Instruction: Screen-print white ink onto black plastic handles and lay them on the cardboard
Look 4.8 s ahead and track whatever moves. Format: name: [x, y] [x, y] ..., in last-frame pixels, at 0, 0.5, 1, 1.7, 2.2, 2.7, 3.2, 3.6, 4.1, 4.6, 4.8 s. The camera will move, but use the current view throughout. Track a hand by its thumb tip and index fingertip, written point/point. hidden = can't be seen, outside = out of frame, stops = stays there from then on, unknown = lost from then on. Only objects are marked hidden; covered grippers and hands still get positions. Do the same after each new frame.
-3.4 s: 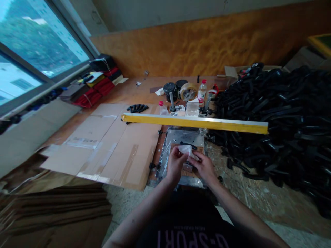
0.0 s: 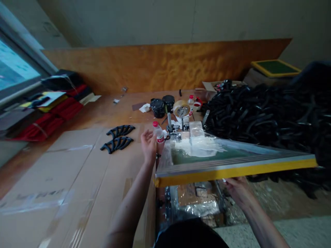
aluminium printing screen with green mesh and yellow edge: [207, 154] [207, 154] [207, 154] [207, 154] [207, 154] [207, 154] [207, 154] [207, 154] [213, 151] [206, 182] [204, 183]
crumpled white tissue: [224, 180] [220, 180] [215, 179] [213, 192] [208, 194] [196, 200] [207, 195] [218, 193] [270, 170] [222, 165] [201, 174]
clear plastic bottle with red cap: [158, 133] [153, 153] [146, 177] [181, 188] [180, 191] [164, 187] [151, 135] [154, 134] [158, 132] stops
right hand: [223, 174]/[225, 170] [222, 178]/[224, 174] [219, 182]/[216, 175] [216, 195]/[210, 187] [211, 197]/[205, 190] [200, 203]/[194, 198] [211, 196]/[208, 190] [220, 190]/[218, 186] [274, 174]/[276, 166] [222, 170]/[219, 165] [201, 178]/[198, 178]

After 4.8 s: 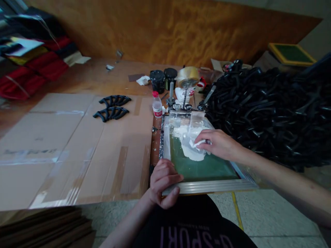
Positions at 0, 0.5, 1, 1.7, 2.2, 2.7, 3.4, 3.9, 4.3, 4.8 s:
aluminium printing screen with green mesh and yellow edge: [198, 152] [197, 153] [198, 152] [197, 151] [197, 151] [196, 150] [199, 150] [215, 133] [221, 119] [221, 119]
crumpled white tissue: [198, 143] [190, 147] [188, 145] [189, 146] [189, 145] [188, 146] [203, 122] [251, 132] [220, 143] [200, 145]
left hand: [178, 189]/[186, 180] [177, 188]/[185, 179] [177, 188]/[185, 179] [177, 188]/[185, 179] [178, 188]/[185, 179] [178, 188]/[186, 180] [179, 189]/[186, 182] [179, 151]/[189, 140] [182, 145]/[167, 128] [195, 148]/[191, 150]
right hand: [198, 146]/[194, 146] [191, 148]/[189, 150] [190, 144]/[188, 147] [191, 147]/[189, 150] [190, 147]/[189, 149] [189, 148]/[188, 150] [200, 125]/[200, 123] [253, 135]/[255, 134] [224, 142]/[224, 143] [206, 149]/[208, 148]

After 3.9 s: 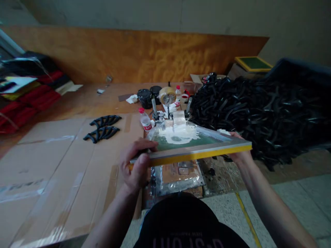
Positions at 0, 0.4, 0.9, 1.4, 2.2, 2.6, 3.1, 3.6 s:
aluminium printing screen with green mesh and yellow edge: [184, 138] [186, 125] stops
crumpled white tissue: [223, 132] [200, 147] [181, 151] [172, 151] [174, 155] [168, 156] [171, 165] [174, 161]
left hand: [143, 157]/[156, 147] [145, 151]/[133, 140] [176, 155]/[174, 157] [163, 152]/[161, 154] [166, 155]/[162, 154] [158, 155]/[158, 156] [170, 156]/[165, 162] [170, 163]/[165, 159]
right hand: [225, 135]/[228, 134] [202, 145]/[204, 146] [186, 153]/[190, 152] [186, 153]/[185, 152] [181, 150]/[182, 148] [181, 157]/[177, 163] [178, 168]/[178, 170] [177, 162]/[174, 154]

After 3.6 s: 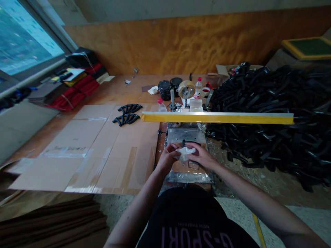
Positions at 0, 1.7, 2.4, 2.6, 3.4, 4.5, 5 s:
aluminium printing screen with green mesh and yellow edge: [201, 116] [198, 145] [197, 144] stops
left hand: [180, 154]/[176, 149] [161, 173]/[167, 160] [161, 174]/[167, 160] [161, 174]/[167, 160] stops

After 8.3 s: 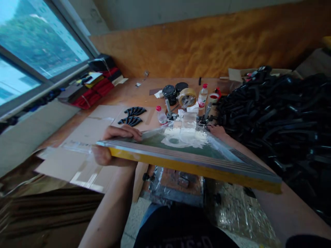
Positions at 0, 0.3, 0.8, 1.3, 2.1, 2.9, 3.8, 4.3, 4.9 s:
aluminium printing screen with green mesh and yellow edge: [186, 143] [181, 146] [181, 143] [180, 140] [178, 141] [176, 174] [175, 175] [176, 162] [181, 170]
curved black plastic handle: hidden [174, 169] [166, 172] [170, 179] [174, 180] [174, 180] [174, 180] [174, 180] hidden
small ink-stained squeegee: [189, 123] [189, 123] [189, 123] [189, 123] [189, 123] [187, 148] [182, 173] [201, 135] [179, 166]
left hand: [95, 148]/[132, 139] [84, 154]/[128, 141] [97, 146]/[128, 141] [102, 144]/[128, 140] [102, 151]/[127, 148] [130, 202]/[140, 199] [128, 202]/[138, 199] [110, 169]/[131, 174] [154, 187]/[156, 178]

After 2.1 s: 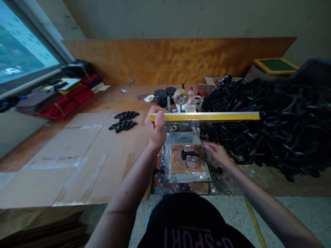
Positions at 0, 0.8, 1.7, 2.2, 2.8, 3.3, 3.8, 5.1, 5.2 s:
aluminium printing screen with green mesh and yellow edge: [192, 118] [190, 150] [190, 149] [192, 137] [187, 156] [187, 156] [191, 151] [194, 117] [194, 117]
small ink-stained squeegee: [190, 108] [193, 131] [198, 143] [205, 115] [187, 149] [187, 154] [186, 125] hidden hidden
left hand: [159, 114]/[167, 118] [165, 170]/[171, 169] [164, 169]/[171, 167] [153, 138]/[167, 143] [169, 172]/[166, 168] [169, 172]/[166, 168] [159, 158]/[163, 156] [191, 164]/[193, 167] [193, 165]/[194, 168]
right hand: [206, 146]/[203, 144] [191, 135]/[192, 130] [195, 148]/[197, 145] [203, 120]/[206, 118] [188, 150]/[185, 152] [193, 156]/[189, 158] [191, 121]/[190, 113] [190, 167]/[193, 169] [191, 168]/[194, 169]

